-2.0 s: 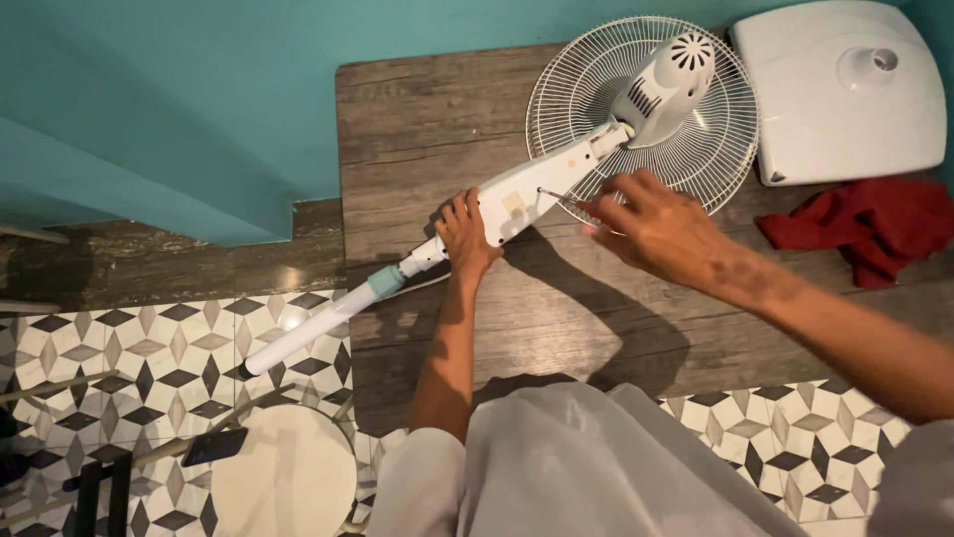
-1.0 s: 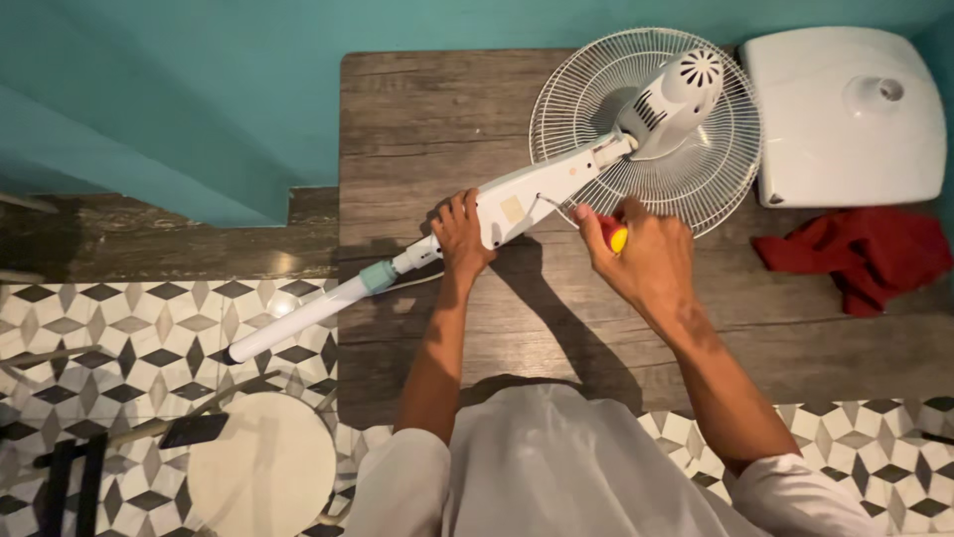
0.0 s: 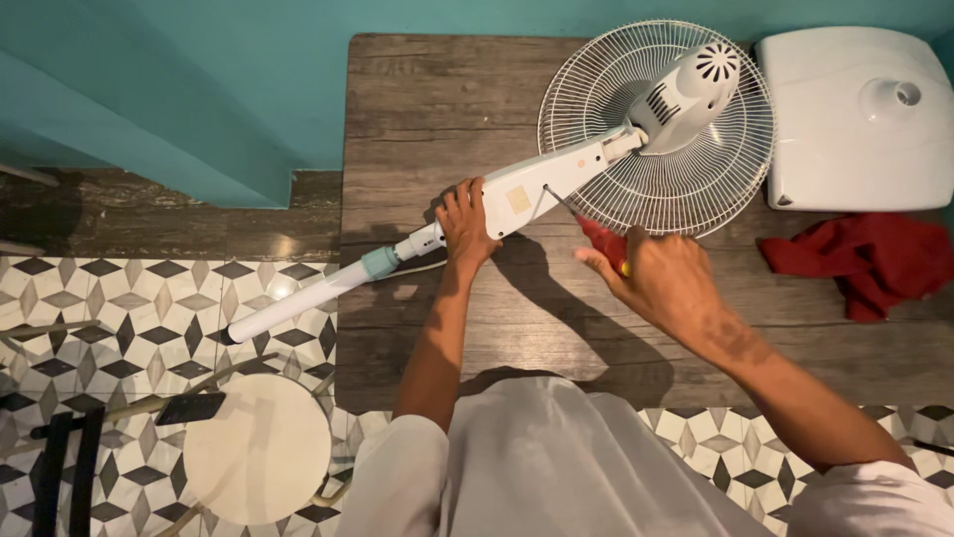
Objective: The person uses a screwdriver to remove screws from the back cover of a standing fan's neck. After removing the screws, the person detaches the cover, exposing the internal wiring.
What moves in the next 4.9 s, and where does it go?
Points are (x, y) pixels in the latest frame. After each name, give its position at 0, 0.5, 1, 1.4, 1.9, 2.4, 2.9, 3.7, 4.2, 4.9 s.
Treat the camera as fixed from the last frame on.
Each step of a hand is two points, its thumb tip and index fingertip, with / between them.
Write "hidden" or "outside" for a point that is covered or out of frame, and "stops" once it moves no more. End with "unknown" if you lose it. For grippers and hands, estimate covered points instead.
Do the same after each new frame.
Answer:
red screwdriver with yellow cap: (587, 227) (597, 222) (597, 221) (595, 222) (581, 229) (593, 224) (600, 211) (587, 229) (597, 224) (595, 223)
right hand: (587, 263)/(611, 240) (652, 257)/(621, 228) (628, 245)/(610, 221) (627, 264)/(596, 227) (581, 266)/(588, 228) (625, 259)/(601, 231) (614, 240)/(639, 217) (613, 273)/(613, 230) (649, 270)/(602, 230) (642, 257)/(610, 237)

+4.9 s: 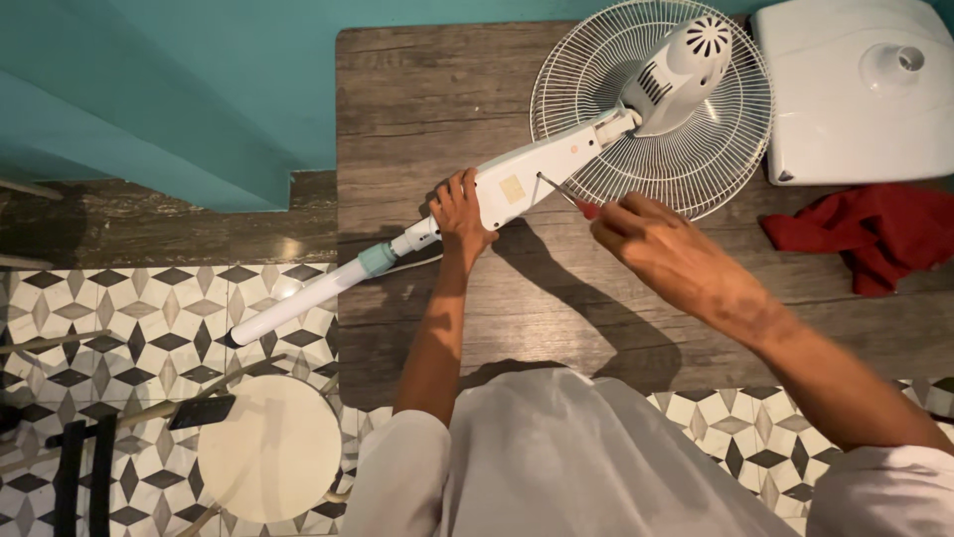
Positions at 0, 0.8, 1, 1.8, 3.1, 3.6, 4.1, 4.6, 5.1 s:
right hand: (636, 243)/(603, 224) (631, 248)/(592, 221) (590, 266)/(591, 203) (599, 257)/(594, 205) (635, 252)/(590, 216) (642, 244)/(605, 228) (630, 242)/(613, 207) (611, 264)/(597, 202) (647, 256)/(623, 241)

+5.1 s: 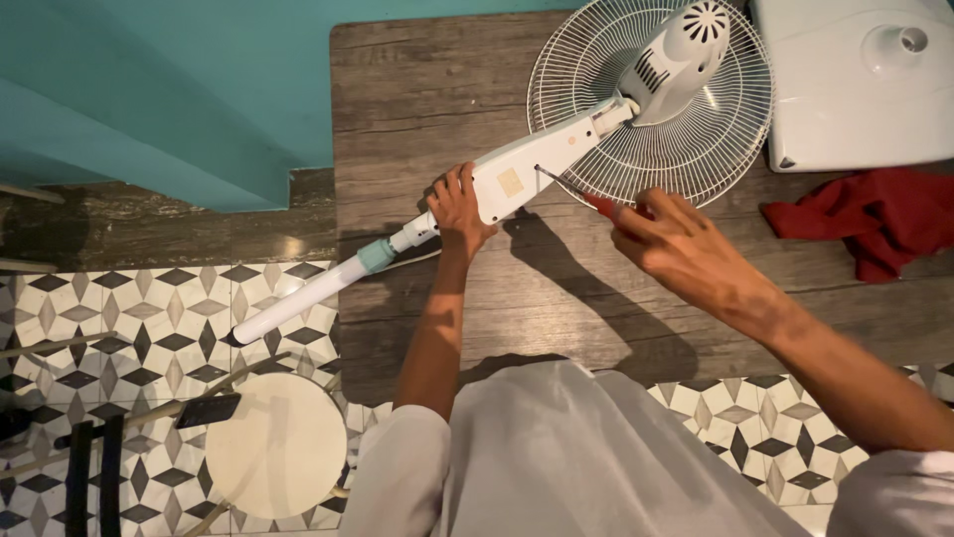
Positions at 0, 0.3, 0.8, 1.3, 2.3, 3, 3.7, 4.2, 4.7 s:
red screwdriver with yellow cap: (599, 204) (627, 202) (670, 188) (664, 172) (656, 162) (646, 144) (656, 150) (668, 148) (684, 140)
right hand: (646, 246)/(622, 232) (672, 236)/(659, 211) (698, 223)/(712, 202) (683, 201)/(693, 171) (664, 173)/(684, 184) (678, 170)/(644, 140) (689, 164)/(656, 150) (671, 148)/(691, 145) (718, 165)/(659, 145)

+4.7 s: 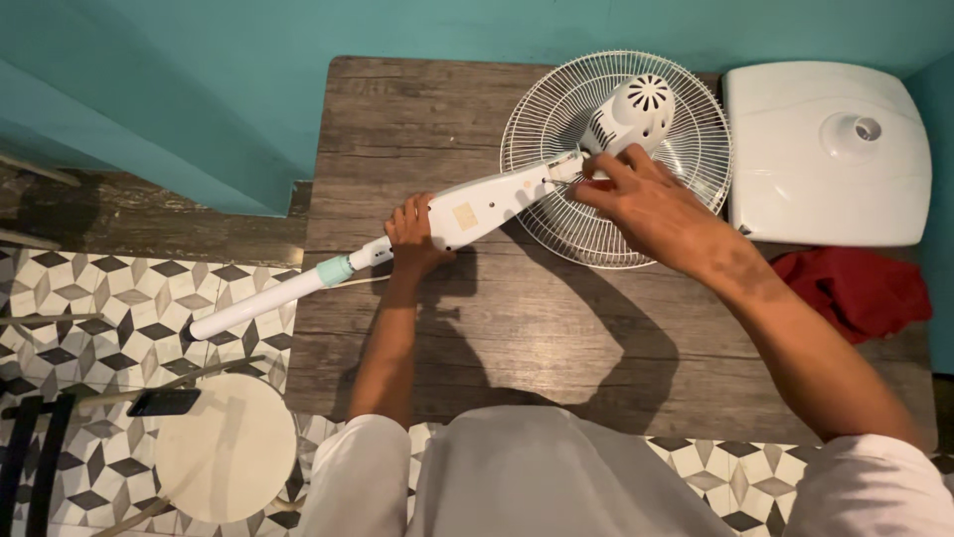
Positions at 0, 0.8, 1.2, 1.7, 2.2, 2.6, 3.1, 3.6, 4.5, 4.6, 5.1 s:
right hand: (617, 212)/(563, 188) (602, 208)/(598, 156) (587, 204)/(589, 180) (592, 214)/(584, 190) (585, 214)/(588, 187) (572, 210)/(589, 187) (563, 224)/(586, 183) (573, 229)/(571, 197) (589, 214)/(610, 186) (589, 217)/(594, 187) (577, 204)/(598, 194)

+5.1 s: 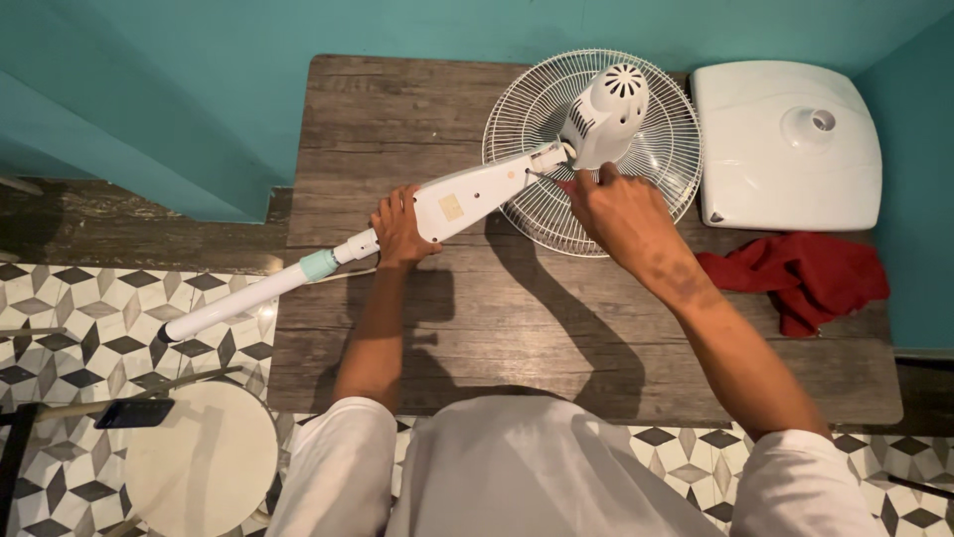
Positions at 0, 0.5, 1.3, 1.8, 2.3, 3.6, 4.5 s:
red screwdriver with yellow cap: (566, 186) (567, 188) (571, 188) (573, 193) (577, 194) (574, 207) (572, 217)
right hand: (565, 191)/(584, 183) (566, 193)/(585, 190) (574, 217)/(566, 186) (592, 222)/(569, 188) (586, 209)/(604, 204) (590, 236)/(569, 207) (577, 245)/(586, 227)

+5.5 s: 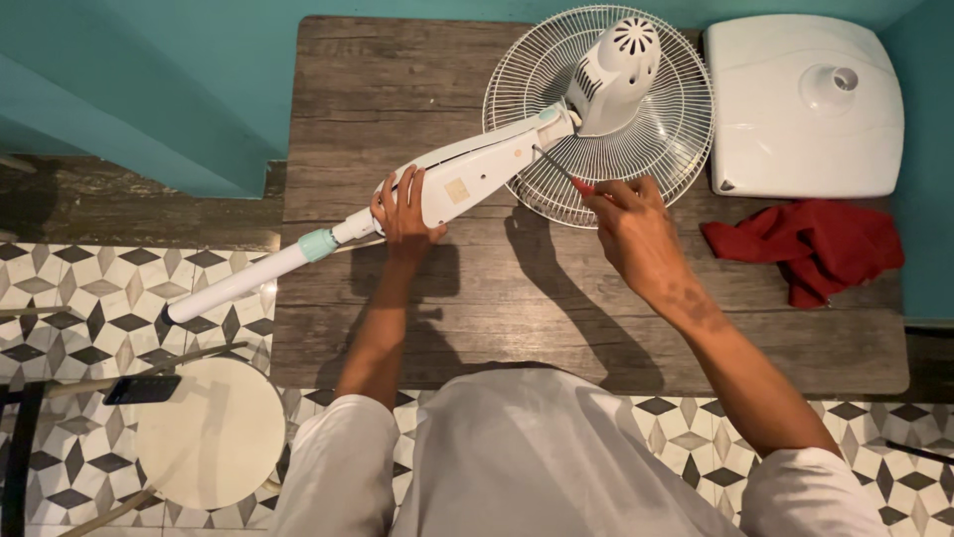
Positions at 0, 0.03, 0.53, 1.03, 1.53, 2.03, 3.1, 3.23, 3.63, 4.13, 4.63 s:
red screwdriver with yellow cap: (581, 186) (581, 186) (587, 191) (586, 190) (586, 200) (601, 211) (620, 275) (608, 286) (606, 294) (592, 291) (599, 296)
white plastic fan neck cover: (471, 180) (471, 182) (474, 189) (473, 193) (478, 204) (484, 214) (490, 252) (492, 256) (490, 258) (485, 274) (494, 283)
left hand: (444, 227)/(420, 171) (444, 226)/(420, 172) (452, 227)/(429, 184) (465, 239)/(427, 196) (470, 249)/(435, 207) (475, 256)/(442, 216) (484, 297)/(450, 252) (484, 299)/(450, 253) (485, 307)/(447, 258) (457, 336)/(435, 279) (451, 331)/(447, 287)
right hand: (597, 220)/(584, 192) (595, 222)/(584, 191) (599, 223)/(593, 198) (597, 217)/(600, 202) (586, 229)/(598, 205) (617, 235)/(624, 224) (661, 304)/(661, 300) (651, 318)/(650, 313) (640, 328)/(641, 324) (600, 325)/(607, 314) (559, 247)/(561, 236)

